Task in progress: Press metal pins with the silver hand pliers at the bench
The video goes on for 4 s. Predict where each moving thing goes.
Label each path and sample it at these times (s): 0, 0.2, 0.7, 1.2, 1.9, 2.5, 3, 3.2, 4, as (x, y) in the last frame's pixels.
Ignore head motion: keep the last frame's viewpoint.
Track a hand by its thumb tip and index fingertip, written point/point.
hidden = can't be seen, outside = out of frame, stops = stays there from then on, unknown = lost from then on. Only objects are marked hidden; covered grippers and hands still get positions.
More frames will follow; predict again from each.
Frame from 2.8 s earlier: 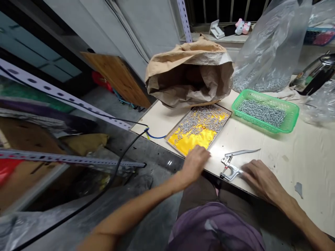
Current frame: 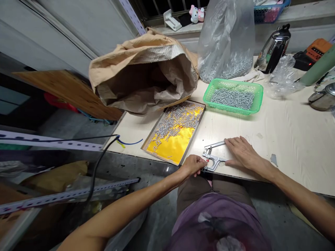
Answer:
silver hand pliers: (215, 157) (216, 158) (227, 156) (227, 149) (215, 148) (212, 152) (213, 151) (215, 151) (216, 153)
small metal pin: hidden hidden hidden hidden hidden hidden (202, 153) (208, 156) (207, 159)
left hand: (208, 162)/(205, 167) (206, 161)/(203, 166) (225, 163)/(229, 146) (226, 152)/(224, 147) (237, 179)/(235, 168) (169, 155)/(169, 156) (200, 152)/(201, 156) (209, 153)/(207, 158) (208, 159)/(205, 163)
right hand: (224, 160)/(221, 140) (227, 159)/(221, 145) (230, 162)/(230, 146) (231, 150)/(230, 149) (208, 156)/(210, 158) (220, 103)/(221, 102) (224, 158)/(222, 157) (227, 158)/(224, 157) (223, 161)/(222, 138)

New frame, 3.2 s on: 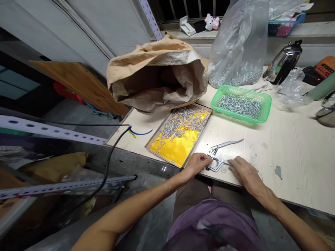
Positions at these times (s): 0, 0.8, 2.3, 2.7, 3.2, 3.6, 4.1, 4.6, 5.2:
silver hand pliers: (219, 157) (220, 160) (231, 157) (218, 156) (218, 153) (216, 159) stops
left hand: (213, 159)/(211, 163) (211, 164)/(208, 168) (229, 158)/(228, 155) (237, 176)/(239, 167) (209, 178)/(206, 179) (167, 147)/(159, 153) (168, 149)/(167, 161) (163, 157)/(158, 165) (181, 148)/(185, 143)
right hand: (231, 166)/(228, 164) (226, 169)/(227, 145) (234, 157)/(235, 157) (239, 143)/(238, 144) (208, 163)/(209, 164) (229, 123)/(228, 117) (221, 162)/(214, 155) (225, 162)/(219, 158) (236, 135)/(235, 137)

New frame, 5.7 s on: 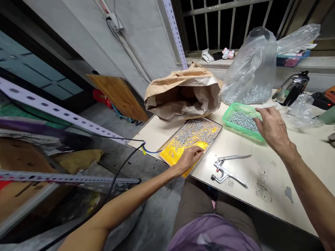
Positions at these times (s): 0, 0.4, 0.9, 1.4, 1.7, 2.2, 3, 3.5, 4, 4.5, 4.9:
silver hand pliers: (226, 170) (226, 170) (226, 169) (223, 173) (223, 174) (233, 174) (237, 168) (225, 169) (225, 169) (226, 171) (228, 171)
small metal pin: (203, 151) (217, 172) (216, 174) (215, 178) (215, 178) hidden hidden hidden hidden hidden hidden
small metal pin: hidden hidden hidden hidden hidden hidden hidden hidden hidden (211, 165) (220, 175)
left hand: (202, 152)/(204, 153) (221, 171)/(215, 173) (219, 176)/(212, 175) (219, 182)/(211, 181) (218, 180)/(210, 182) (231, 181)/(238, 166) (237, 171)/(239, 163) (245, 194)/(249, 182) (187, 152)/(188, 155) (212, 163)/(209, 163) (221, 172)/(217, 175)
right hand: (254, 118)/(253, 112) (235, 179)/(234, 179) (236, 178)/(235, 181) (232, 183)/(232, 157) (233, 182)/(234, 164) (237, 184)/(237, 165) (242, 174)/(242, 163) (232, 159)/(230, 159) (216, 160)/(215, 164) (231, 171)/(230, 170) (238, 177)/(238, 179)

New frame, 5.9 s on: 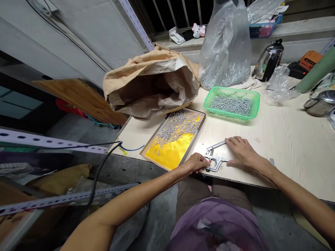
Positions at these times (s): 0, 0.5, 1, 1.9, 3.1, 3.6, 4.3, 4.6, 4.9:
silver hand pliers: (216, 156) (219, 156) (227, 155) (217, 153) (215, 155) (216, 155) (216, 157) stops
small metal pin: hidden hidden hidden hidden (189, 139) (209, 160) (208, 163) (208, 165) (208, 166)
left hand: (212, 164)/(206, 167) (215, 157)/(214, 154) (228, 161)/(229, 152) (237, 171)/(240, 162) (187, 142)/(188, 143) (210, 159)/(208, 162) (210, 164)/(205, 167) (211, 168)/(205, 169) (209, 166)/(204, 171)
right hand: (227, 162)/(223, 141) (228, 159)/(227, 150) (233, 160)/(232, 153) (232, 138)/(231, 138) (224, 157)/(223, 156) (231, 163)/(229, 163) (227, 166)/(226, 154) (227, 168)/(225, 144) (227, 166)/(226, 148)

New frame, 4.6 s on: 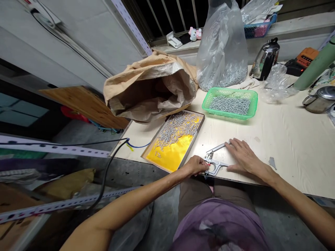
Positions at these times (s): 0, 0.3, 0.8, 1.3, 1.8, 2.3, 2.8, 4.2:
silver hand pliers: (216, 159) (216, 160) (228, 160) (229, 159) (217, 157) (212, 157) (213, 161) (217, 159)
left hand: (211, 168)/(205, 170) (209, 166)/(204, 171) (226, 166)/(230, 151) (229, 161)/(227, 158) (240, 181)/(241, 167) (196, 164)/(199, 163) (176, 141)/(177, 142) (210, 168)/(207, 171)
right hand: (227, 168)/(224, 144) (227, 166)/(225, 148) (233, 169)/(229, 151) (236, 158)/(234, 159) (232, 140)/(232, 140) (203, 166)/(202, 166) (227, 113)/(226, 102) (226, 166)/(224, 163)

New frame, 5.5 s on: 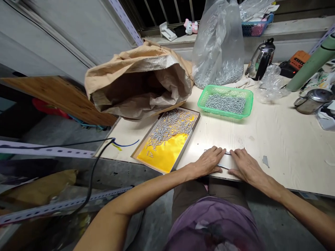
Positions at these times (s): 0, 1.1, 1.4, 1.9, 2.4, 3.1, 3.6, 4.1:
silver hand pliers: (224, 160) (211, 157) (212, 154) (214, 157) (213, 156) (214, 156) (214, 156) (213, 159)
small metal pin: hidden hidden hidden hidden hidden (207, 160) (206, 163) (206, 167)
left hand: (222, 169)/(227, 152) (238, 179)/(236, 163) (236, 178)/(236, 162) (183, 138)/(186, 139) (183, 137)/(183, 140) (209, 159)/(206, 161) (209, 163)/(205, 167) (209, 168)/(206, 170)
right hand: (228, 168)/(227, 152) (215, 148)/(214, 148) (203, 159)/(203, 162) (226, 102)/(224, 98) (225, 155)/(219, 152) (225, 163)/(220, 160) (227, 163)/(220, 161) (222, 165)/(219, 143)

